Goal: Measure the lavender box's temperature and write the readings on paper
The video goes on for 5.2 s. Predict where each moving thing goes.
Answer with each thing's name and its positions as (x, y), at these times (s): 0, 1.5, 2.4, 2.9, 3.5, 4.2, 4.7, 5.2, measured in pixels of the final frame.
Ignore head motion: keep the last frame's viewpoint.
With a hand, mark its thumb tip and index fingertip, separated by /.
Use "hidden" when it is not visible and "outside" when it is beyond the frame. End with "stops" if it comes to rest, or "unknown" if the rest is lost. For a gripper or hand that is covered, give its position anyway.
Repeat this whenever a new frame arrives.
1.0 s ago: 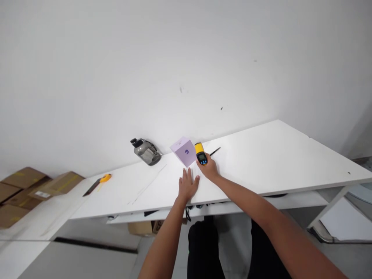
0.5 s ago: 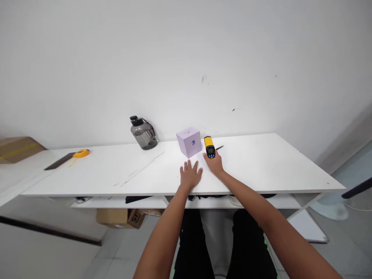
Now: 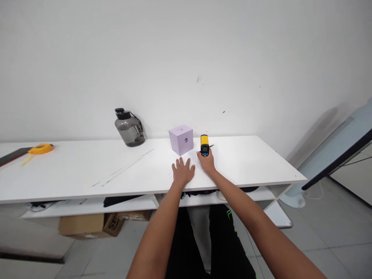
yellow and black infrared thermometer: (205, 146) (204, 142) (203, 144) (198, 143) (193, 142) (195, 141) stops
black pen: (211, 146) (211, 146) (211, 146) (211, 146) (203, 147) (213, 149) stops
right hand: (198, 152)/(202, 151) (200, 154)/(202, 151) (197, 154)/(201, 151) (194, 158)/(197, 143) (209, 148)/(206, 150) (203, 147)/(206, 152) stops

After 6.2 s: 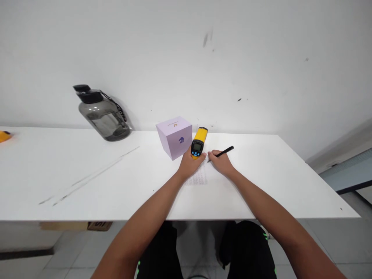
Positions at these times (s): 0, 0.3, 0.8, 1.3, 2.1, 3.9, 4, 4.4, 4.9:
yellow and black infrared thermometer: (199, 143) (199, 143) (199, 143) (198, 143) (201, 144) (205, 153) stops
lavender box: (174, 137) (174, 137) (174, 137) (174, 137) (174, 137) hidden hidden (186, 141) (185, 139)
black pen: (221, 153) (221, 153) (221, 153) (215, 159) (224, 150) stops
right hand: (208, 153)/(213, 160) (209, 153)/(213, 160) (209, 152)/(212, 160) (216, 152)/(212, 148) (197, 161)/(197, 147) (197, 165)/(202, 163) (197, 165)/(202, 163) (195, 167)/(201, 164) (196, 168)/(201, 166)

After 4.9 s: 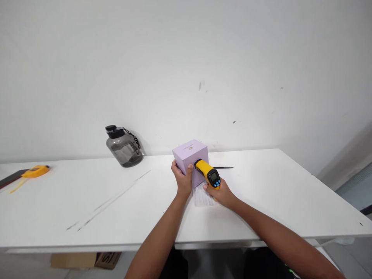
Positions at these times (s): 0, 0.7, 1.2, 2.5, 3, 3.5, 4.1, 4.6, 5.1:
yellow and black infrared thermometer: (209, 174) (209, 174) (220, 164) (221, 161) (221, 162) (221, 162) stops
lavender box: (191, 160) (191, 160) (182, 159) (183, 156) (177, 160) (174, 159) (175, 158) (174, 157) (179, 155)
left hand: (189, 164)/(177, 159) (190, 164)/(176, 159) (186, 161)/(167, 159) (188, 163)/(166, 158) (175, 159)/(161, 160) (171, 158)/(160, 160) (177, 159)/(158, 158) (178, 160)/(157, 157) (187, 165)/(161, 157)
right hand: (202, 187)/(207, 184) (202, 187)/(207, 185) (212, 172)/(216, 170) stops

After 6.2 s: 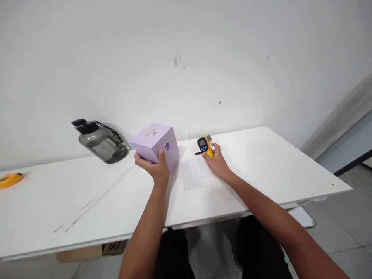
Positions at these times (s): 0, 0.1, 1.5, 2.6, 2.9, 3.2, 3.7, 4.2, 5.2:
yellow and black infrared thermometer: (205, 145) (209, 141) (231, 144) stops
lavender box: (156, 146) (158, 144) (159, 146) (161, 148) (161, 148) (161, 148) (163, 148) stops
black pen: (199, 153) (199, 153) (207, 150) (211, 158) stops
left hand: (161, 150)/(137, 150) (165, 152)/(138, 149) (164, 150)/(142, 149) (164, 150)/(145, 150) (164, 150)/(145, 150) (165, 150)/(146, 150) (167, 150)/(148, 150) (169, 150)/(150, 149) (170, 150)/(151, 150)
right hand: (203, 153)/(210, 144) (209, 149)/(213, 142) (208, 150)/(212, 152) (201, 158)/(204, 167) stops

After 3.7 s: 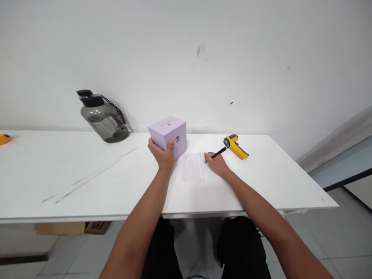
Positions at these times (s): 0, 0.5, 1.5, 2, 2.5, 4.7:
yellow and black infrared thermometer: (234, 146) (234, 146) (234, 146) (234, 146) (234, 146) (238, 131)
black pen: (216, 154) (216, 155) (216, 154) (216, 154) (219, 157) (197, 161)
right hand: (205, 154)/(207, 163) (205, 154)/(207, 163) (206, 154)/(208, 162) (206, 154)/(208, 162) (208, 148)/(207, 146) (225, 140)/(232, 135)

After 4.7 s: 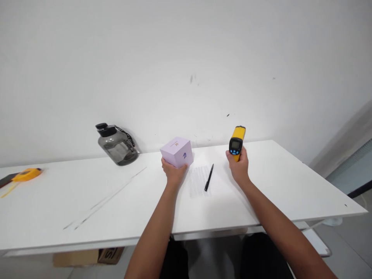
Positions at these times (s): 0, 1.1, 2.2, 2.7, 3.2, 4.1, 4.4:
yellow and black infrared thermometer: (237, 142) (208, 167) (207, 167) (207, 167) (223, 155) (220, 155) (220, 155)
lavender box: hidden (191, 152) (191, 151) (191, 151) (183, 151) (178, 152) (178, 153)
right hand: (226, 151)/(233, 145) (199, 176)/(203, 175) (199, 178)/(204, 176) (198, 178)/(203, 177) (213, 160)/(220, 163) stops

